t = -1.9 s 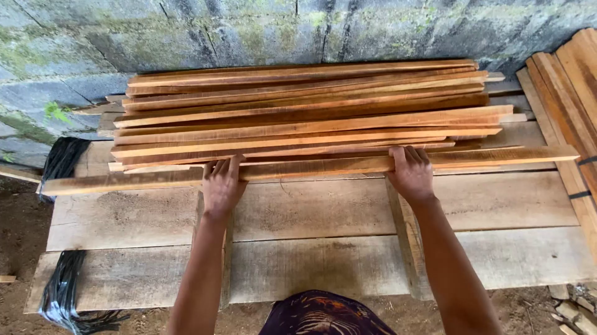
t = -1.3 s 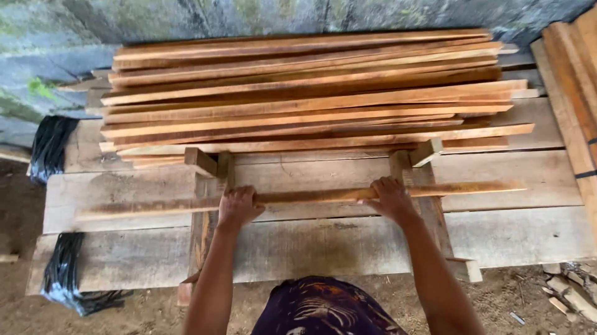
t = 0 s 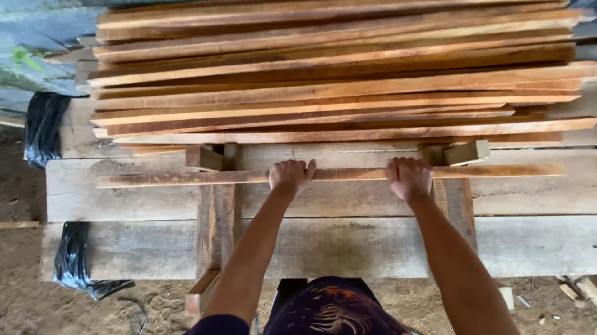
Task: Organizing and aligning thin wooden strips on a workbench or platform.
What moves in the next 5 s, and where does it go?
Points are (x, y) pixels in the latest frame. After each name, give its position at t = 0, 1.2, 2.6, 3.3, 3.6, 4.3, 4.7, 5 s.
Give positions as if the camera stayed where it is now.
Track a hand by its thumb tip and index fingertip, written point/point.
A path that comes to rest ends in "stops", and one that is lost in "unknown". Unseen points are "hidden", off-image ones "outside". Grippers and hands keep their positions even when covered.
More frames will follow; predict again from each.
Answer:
brown wooden strip with dark mottling: (328, 174) (319, 179) (313, 158) (318, 162) (321, 162) (327, 160) stops
wide tan wooden strip: (336, 87) (336, 87) (336, 87) (336, 87) (336, 87) (330, 72) (336, 57) (334, 56)
left hand: (314, 164)/(300, 180) (258, 170)/(247, 176) (257, 150)/(250, 158) (272, 154)/(268, 162) (270, 158)/(269, 162) (251, 101)/(246, 92) (258, 92)/(249, 69) (255, 88)/(248, 69)
right hand: (385, 163)/(398, 176) (391, 169)/(394, 175) (385, 142)/(400, 161) (390, 147)/(396, 156) (393, 145)/(396, 152) (401, 95)/(405, 86) (394, 93)/(406, 61) (401, 70)/(412, 53)

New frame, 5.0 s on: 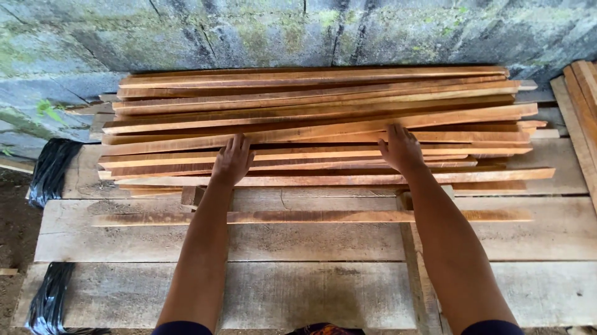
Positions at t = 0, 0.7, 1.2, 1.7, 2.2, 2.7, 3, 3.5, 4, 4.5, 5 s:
pale wooden strip with knot: (315, 154) (315, 154) (315, 148) (314, 152) (320, 175) (318, 214) (317, 222) (314, 219) stops
left hand: (253, 154)/(248, 138) (251, 145)/(250, 139) (251, 151)/(245, 140) (246, 155)/(240, 135) (241, 171)/(238, 154) (245, 202)/(228, 185) (247, 211)/(236, 193) (251, 216)/(251, 201) (255, 215)/(254, 202) (252, 212)/(246, 196) (259, 219)/(253, 205)
right hand: (380, 142)/(388, 129) (381, 135)/(381, 130) (380, 155)/(381, 146) (397, 155)/(405, 137) (417, 178)/(416, 158) (401, 203)/(415, 185) (398, 212)/(406, 191) (381, 217)/(384, 202) (378, 223)/(379, 209) (382, 215)/(385, 199) (375, 221)/(379, 205)

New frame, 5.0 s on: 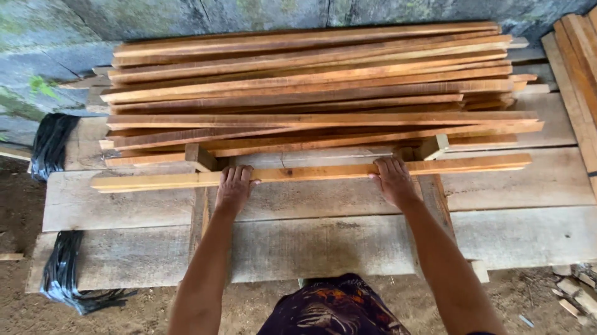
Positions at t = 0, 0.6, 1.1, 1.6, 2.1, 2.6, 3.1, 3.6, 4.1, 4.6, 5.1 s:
pale wooden strip with knot: (312, 172) (308, 169) (308, 179) (315, 180) (316, 174) (314, 171) (312, 172) (316, 188) (318, 192) stops
left hand: (258, 181)/(251, 168) (260, 179)/(255, 166) (285, 169)/(268, 187) (278, 158)/(272, 169) (274, 151)/(269, 162) (275, 151)/(269, 160) (280, 153)/(274, 158) (272, 165)/(271, 172) (271, 164)/(268, 175) (269, 169)/(264, 162) (264, 165)/(264, 158)
right hand: (373, 177)/(376, 161) (365, 173)/(372, 163) (362, 187)/(374, 173) (369, 153)/(380, 166) (375, 146)/(383, 154) (372, 135)/(381, 142) (371, 140)/(380, 148) (371, 156)/(378, 166) (371, 160)/(377, 169) (366, 158)/(368, 147) (370, 157)/(371, 146)

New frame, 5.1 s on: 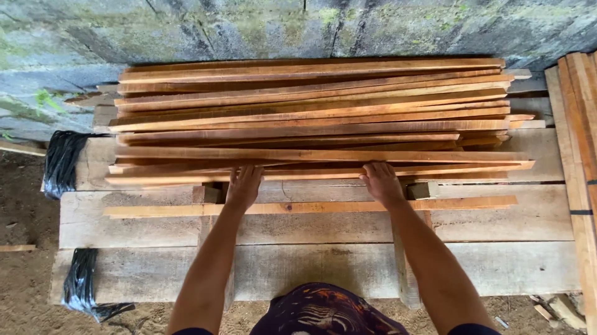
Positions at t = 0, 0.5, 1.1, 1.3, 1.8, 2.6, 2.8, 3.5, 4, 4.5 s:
orange wooden strip: (320, 174) (331, 183) (322, 218) (319, 221) (324, 216) (320, 209) (320, 211) (321, 211) (322, 197) (322, 191)
left hand: (260, 178)/(260, 172) (267, 184)/(263, 168) (265, 212)/(262, 197) (262, 215)/(261, 201) (268, 215)/(268, 204) (293, 214)/(292, 201) (277, 216)/(275, 200) (300, 203)/(283, 218) (293, 197)/(280, 210) (292, 195)/(280, 209)
right hand: (363, 176)/(365, 166) (374, 181)/(387, 163) (380, 208)/(391, 194) (379, 211)/(389, 198) (376, 216)/(378, 201) (337, 214)/(337, 200) (358, 217)/(357, 205) (375, 218)/(376, 205) (328, 198)/(349, 213) (328, 194)/(349, 207)

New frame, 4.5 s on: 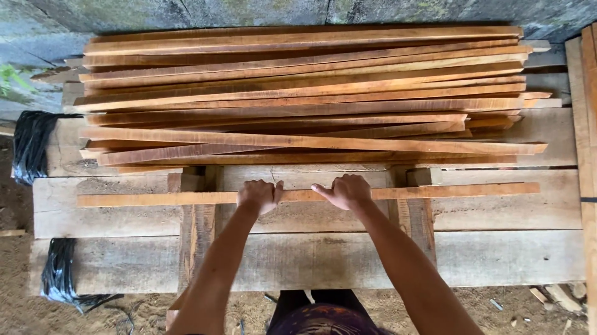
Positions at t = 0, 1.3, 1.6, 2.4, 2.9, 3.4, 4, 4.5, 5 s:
left hand: (279, 190)/(267, 202) (247, 197)/(244, 182) (256, 200)/(246, 184) (258, 189)/(252, 180) (259, 187)/(254, 181) (254, 178)/(251, 182) (256, 186)/(246, 187) (254, 178)/(251, 181) (256, 181)/(255, 180)
right hand: (317, 189)/(340, 202) (319, 208)/(341, 198) (320, 205)/(341, 196) (323, 205)/(345, 194) (326, 200)/(347, 196) (324, 203)/(346, 196) (327, 191)/(351, 207) (325, 189)/(348, 206) (330, 179)/(343, 193)

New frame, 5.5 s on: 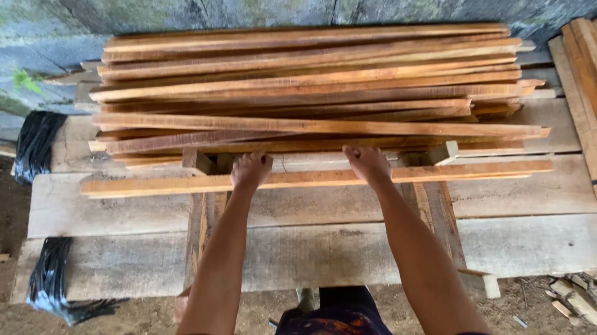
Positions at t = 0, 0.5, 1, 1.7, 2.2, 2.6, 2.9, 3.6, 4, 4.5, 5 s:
reddish-brown wooden strip: (319, 126) (317, 125) (319, 125) (324, 133) (316, 203) (313, 205) (314, 206) (309, 202) (308, 202) (313, 202) (317, 213)
left hand: (269, 158)/(264, 160) (256, 143)/(256, 132) (258, 136)/(252, 116) (241, 128)/(232, 118) (262, 204)/(247, 191) (265, 208)/(251, 193) (263, 209)/(251, 194) (242, 201)/(243, 198) (245, 200)/(247, 197) (250, 200)/(246, 201) (253, 206)/(251, 196)
right hand: (345, 152)/(353, 165) (359, 136)/(372, 124) (362, 136)/(363, 129) (390, 125)/(392, 116) (359, 199)/(372, 185) (346, 206)/(358, 192) (351, 209)/(361, 190) (353, 197)/(357, 194) (351, 195)/(357, 192) (366, 193)/(363, 192) (372, 204)/(370, 191)

